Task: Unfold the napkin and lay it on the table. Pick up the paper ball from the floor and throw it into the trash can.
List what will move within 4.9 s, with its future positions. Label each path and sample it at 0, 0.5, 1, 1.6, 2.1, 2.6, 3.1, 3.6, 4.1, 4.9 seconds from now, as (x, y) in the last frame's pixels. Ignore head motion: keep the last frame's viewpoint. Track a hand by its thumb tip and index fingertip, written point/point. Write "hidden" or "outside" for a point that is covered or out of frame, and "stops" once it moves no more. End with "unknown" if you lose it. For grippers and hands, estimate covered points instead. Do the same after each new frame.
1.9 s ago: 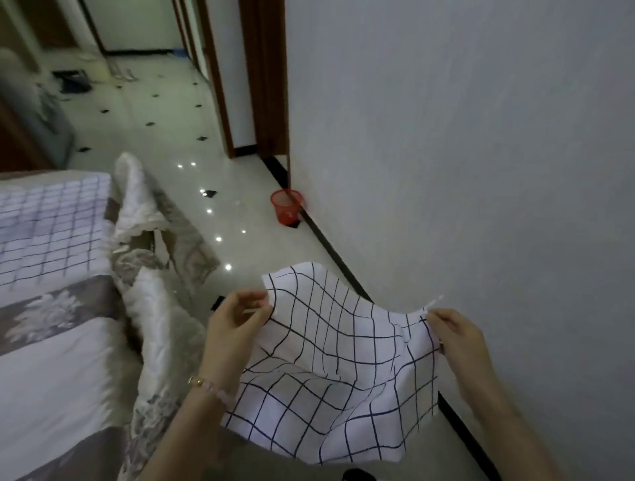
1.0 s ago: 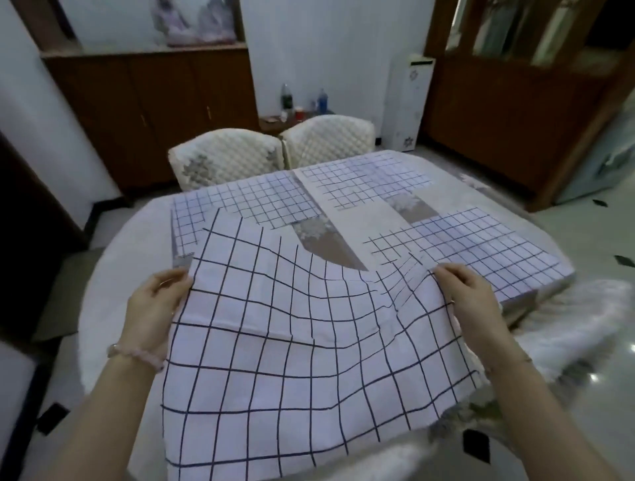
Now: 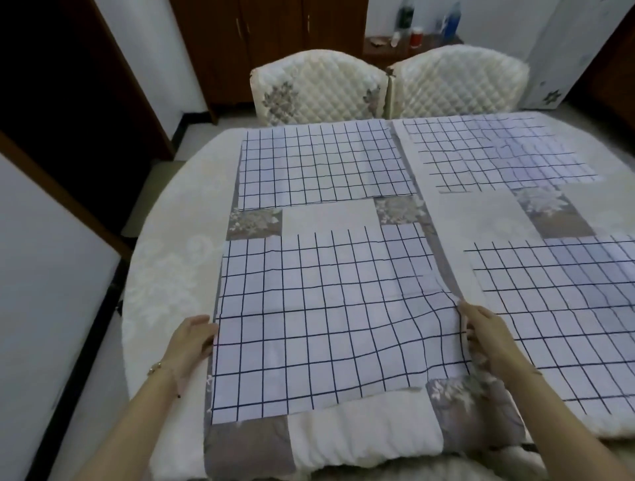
white grid-patterned napkin: (332, 312) (334, 319) (337, 326) (328, 318) stops
left hand: (218, 325)/(211, 319) (213, 388)/(200, 372) (235, 387)/(226, 354) (334, 383)/(327, 363) (337, 386)/(332, 363) (273, 317)/(269, 289) (262, 309)/(246, 280) (250, 322)/(247, 302) (233, 446)/(246, 448) outside
right hand: (459, 301)/(456, 316) (463, 378)/(472, 368) (473, 373)/(481, 366) (387, 319)/(377, 297) (393, 306)/(388, 280) (392, 359)/(389, 325) (392, 359)/(390, 326) (396, 360)/(386, 340) (418, 406)/(410, 415) outside

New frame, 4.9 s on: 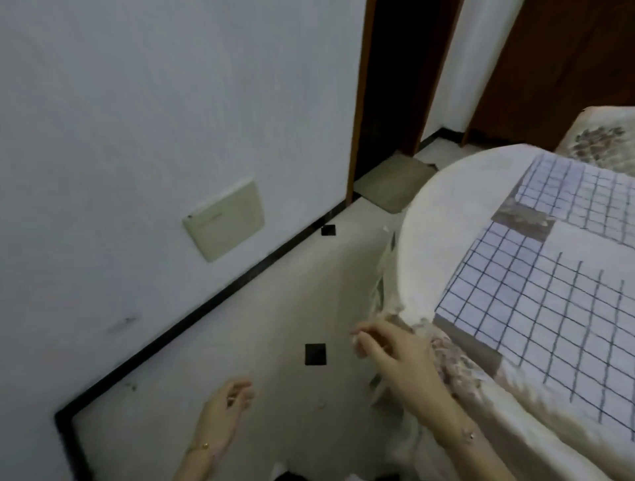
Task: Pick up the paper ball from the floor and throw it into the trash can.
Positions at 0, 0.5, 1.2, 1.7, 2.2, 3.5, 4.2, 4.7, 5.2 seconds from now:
crumpled white paper ball: hidden (314, 401) (314, 401) (314, 401) (314, 401) (306, 431) (228, 401) (152, 401) outside
small white paper ball: hidden hidden hidden hidden (313, 375) hidden (273, 287) (232, 292) (299, 458)

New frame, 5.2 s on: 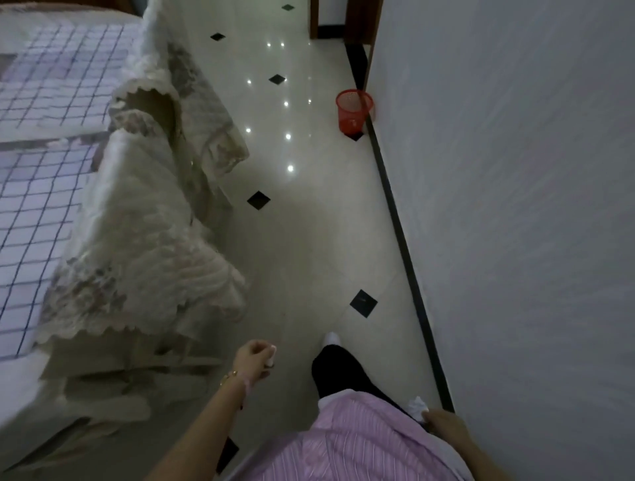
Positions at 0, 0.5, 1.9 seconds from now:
crumpled white paper ball: (418, 409) (384, 147) outside
left hand: (273, 351)/(272, 354) (264, 272)/(265, 272) (331, 38)/(332, 37)
right hand: (421, 414)/(413, 415) (390, 191)/(383, 191) (368, 44)/(365, 43)

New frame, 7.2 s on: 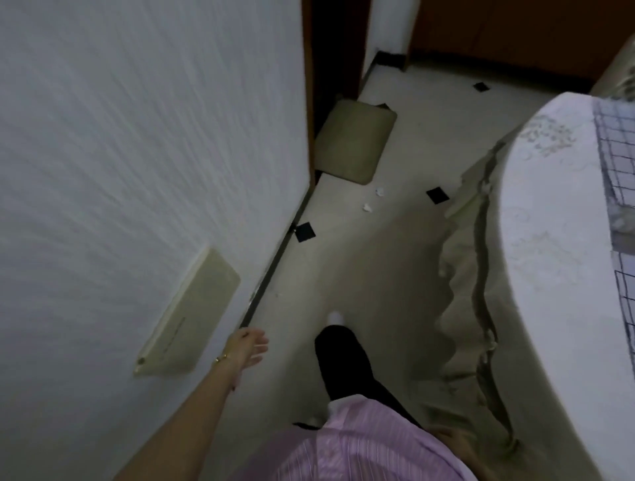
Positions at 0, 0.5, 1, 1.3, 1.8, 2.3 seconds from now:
right hand: (508, 450)/(514, 462) (407, 232)/(402, 231) (420, 196)/(415, 193) (417, 171)/(412, 170) (386, 192)/(387, 188) (388, 195)/(388, 198)

